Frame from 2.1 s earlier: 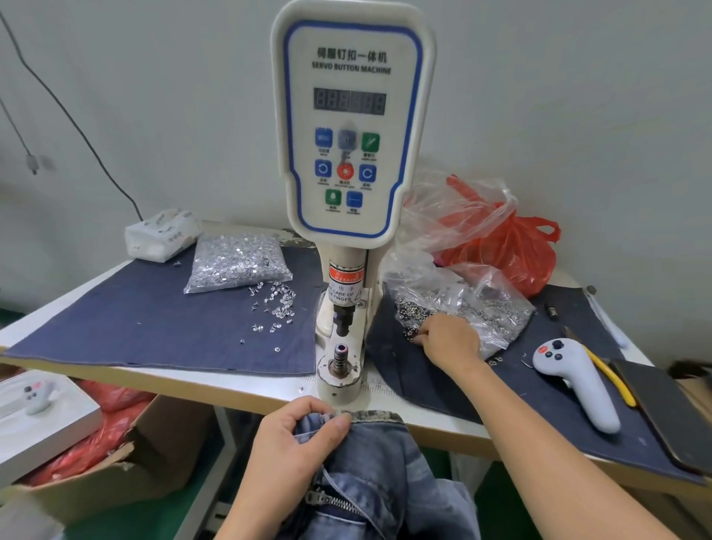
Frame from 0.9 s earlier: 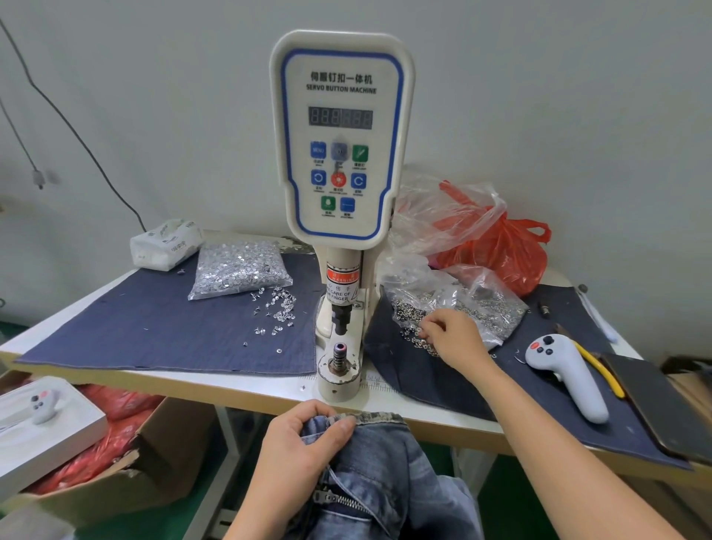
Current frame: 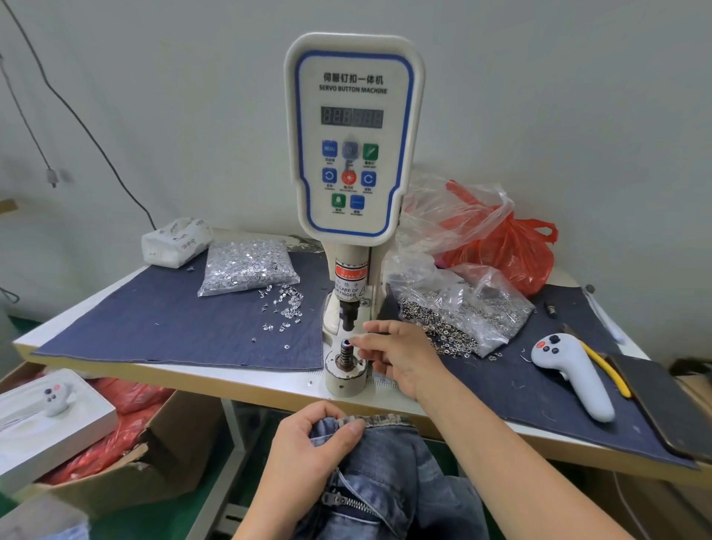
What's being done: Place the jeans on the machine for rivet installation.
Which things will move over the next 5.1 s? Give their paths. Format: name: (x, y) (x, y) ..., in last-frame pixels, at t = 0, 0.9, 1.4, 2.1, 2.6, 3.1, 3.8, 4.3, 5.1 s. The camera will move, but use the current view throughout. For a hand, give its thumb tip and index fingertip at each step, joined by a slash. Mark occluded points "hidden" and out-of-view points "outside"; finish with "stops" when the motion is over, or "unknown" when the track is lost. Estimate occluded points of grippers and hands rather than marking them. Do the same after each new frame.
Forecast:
blue denim jeans: (384, 483) (384, 486) (384, 486) (357, 475) (369, 448) (368, 436) (368, 450) (368, 451) (369, 456)
small silver rivet backing: hidden hidden hidden hidden hidden hidden hidden (278, 300) (306, 326)
left hand: (365, 429)/(350, 437) (370, 428)/(352, 442) (366, 428)/(352, 442) (352, 412)/(341, 393) (352, 350)/(340, 372) (254, 320)/(267, 315) (269, 324)/(269, 325) (272, 301)/(274, 303) (300, 360)/(309, 362)
right hand: (348, 342)/(358, 327) (346, 339)/(347, 337) (349, 337)/(347, 337) (337, 404)/(347, 404) (364, 391)/(368, 397) stops

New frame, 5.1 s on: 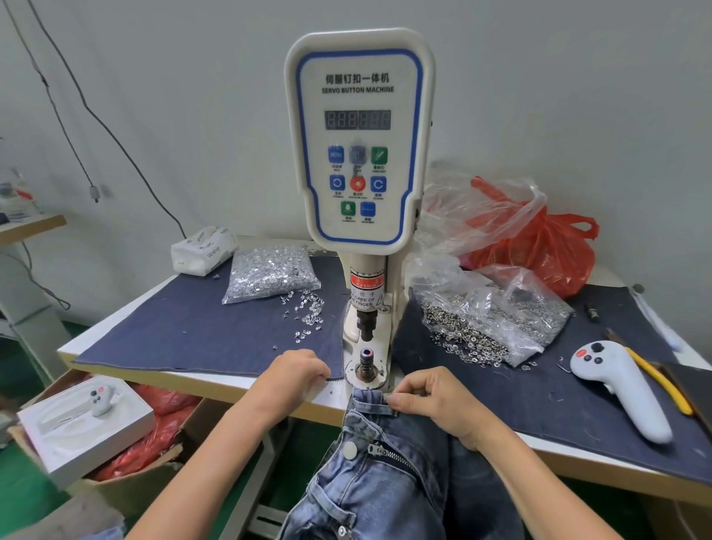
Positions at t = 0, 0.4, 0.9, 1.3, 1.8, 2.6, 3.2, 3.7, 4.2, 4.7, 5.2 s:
blue denim jeans: (392, 473) (393, 473) (394, 475) (394, 475) (392, 476) (388, 491) (367, 465) (374, 433) (373, 438) (376, 444) (377, 443)
small silver rivet backing: (325, 336) (342, 352) (363, 343) (369, 347) (368, 348) (365, 355) (365, 355) hidden hidden hidden hidden
left hand: (320, 369)/(329, 371) (338, 355)/(340, 355) (360, 343)/(362, 346) (370, 345)/(371, 348) (371, 346)/(368, 345) (385, 431)/(379, 414) (365, 410)/(356, 388) (358, 363)/(359, 366) (358, 354)/(361, 364) (356, 352)/(362, 359) (353, 351)/(362, 357)
right hand: (382, 403)/(390, 412) (380, 402)/(388, 409) (381, 403)/(390, 410) (381, 403)/(390, 411) (381, 403)/(390, 411) (375, 416)/(374, 422) (392, 390)/(410, 406) (387, 349)/(384, 363) (384, 350)/(383, 356) (386, 346)/(393, 368) (384, 348)/(389, 368)

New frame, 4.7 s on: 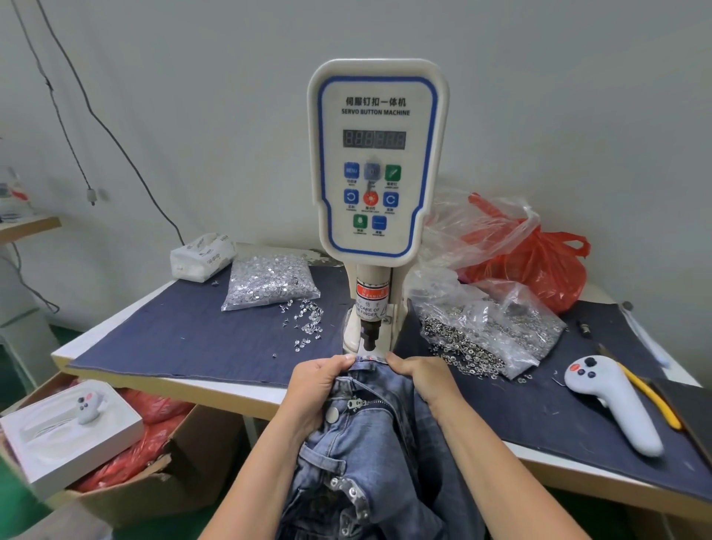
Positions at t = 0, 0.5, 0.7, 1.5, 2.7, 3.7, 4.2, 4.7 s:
blue denim jeans: (376, 454) (377, 453) (377, 453) (394, 499) (405, 498) (408, 507) (401, 510) (398, 512)
left hand: (357, 361)/(364, 369) (355, 360)/(364, 366) (354, 360)/(364, 368) (376, 387)/(370, 407) (376, 440)/(366, 461) (381, 450)/(370, 475) (388, 448)/(372, 475) (382, 453)/(373, 478)
right hand: (386, 357)/(392, 379) (384, 358)/(389, 378) (385, 359)/(391, 380) (389, 388)/(392, 396) (441, 350)/(449, 357) (380, 352)/(376, 355) (367, 356)/(369, 356) (370, 356)/(370, 353)

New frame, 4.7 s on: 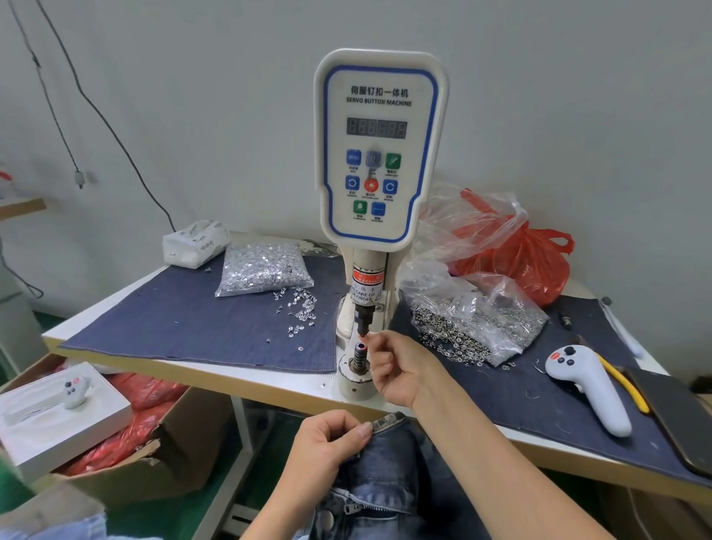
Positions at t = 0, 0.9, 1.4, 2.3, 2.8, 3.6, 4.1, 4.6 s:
blue denim jeans: (387, 483) (386, 482) (388, 476) (386, 441) (390, 437) (389, 446) (391, 452) (391, 453)
small silver rivet backing: hidden hidden hidden hidden hidden (320, 310) (361, 338) (363, 340)
left hand: (373, 429)/(364, 452) (374, 431)/(364, 454) (382, 410)/(371, 430) (283, 309)/(290, 317) (280, 320)/(297, 323) (318, 312)/(317, 315) (359, 338)/(362, 340) (366, 338)/(361, 344)
right hand: (363, 340)/(363, 337) (365, 332)/(373, 331) (385, 342)/(381, 343) (381, 384)/(389, 394) stops

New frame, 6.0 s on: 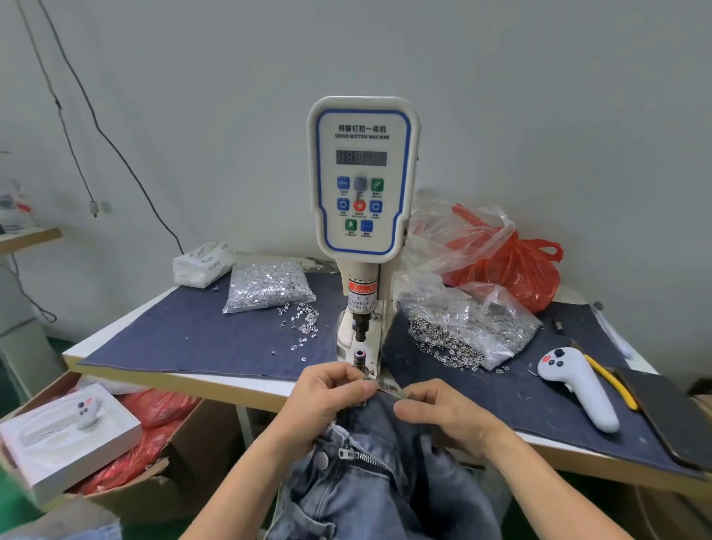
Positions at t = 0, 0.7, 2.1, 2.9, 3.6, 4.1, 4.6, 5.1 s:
blue denim jeans: (380, 473) (366, 429) (373, 442) (417, 492) (400, 489) (404, 497) (396, 495) (394, 496)
small metal rivet cap: hidden hidden hidden hidden hidden (383, 339) (362, 346) (360, 343)
left hand: (385, 395)/(369, 397) (353, 357)/(353, 360) (357, 375)/(350, 389) (380, 434)/(368, 464) (369, 428)/(358, 454) (376, 433)/(364, 460) stops
right hand: (389, 411)/(399, 422) (385, 354)/(377, 357) (387, 363)/(381, 383) (411, 371)/(414, 390) (456, 351)/(445, 361) (385, 342)/(384, 337) (362, 351)/(366, 344) (357, 351)/(361, 348)

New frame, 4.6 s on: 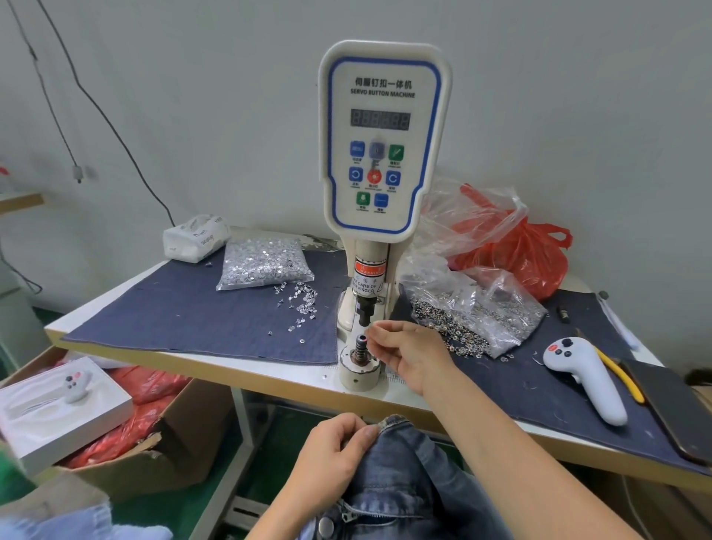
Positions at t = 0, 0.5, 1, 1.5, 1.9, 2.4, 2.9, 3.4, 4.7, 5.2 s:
blue denim jeans: (398, 485) (397, 487) (396, 488) (393, 479) (396, 467) (389, 438) (390, 428) (397, 439) (400, 452) (402, 453)
small silver rivet backing: hidden hidden hidden hidden hidden hidden hidden (305, 305) (349, 328) (364, 332)
left hand: (376, 424)/(366, 452) (376, 426)/(367, 454) (375, 427)/(366, 455) (371, 402)/(364, 425) (379, 379)/(371, 373) (292, 320)/(301, 316) (311, 316)/(308, 314) (304, 308)/(299, 307) (347, 329)/(343, 333) (361, 332)/(364, 334)
right hand: (366, 336)/(370, 329) (361, 336)/(364, 332) (362, 334)/(363, 332) (397, 333)/(398, 328) (377, 398)/(380, 398) (371, 406)/(388, 413) (375, 397)/(388, 405) stops

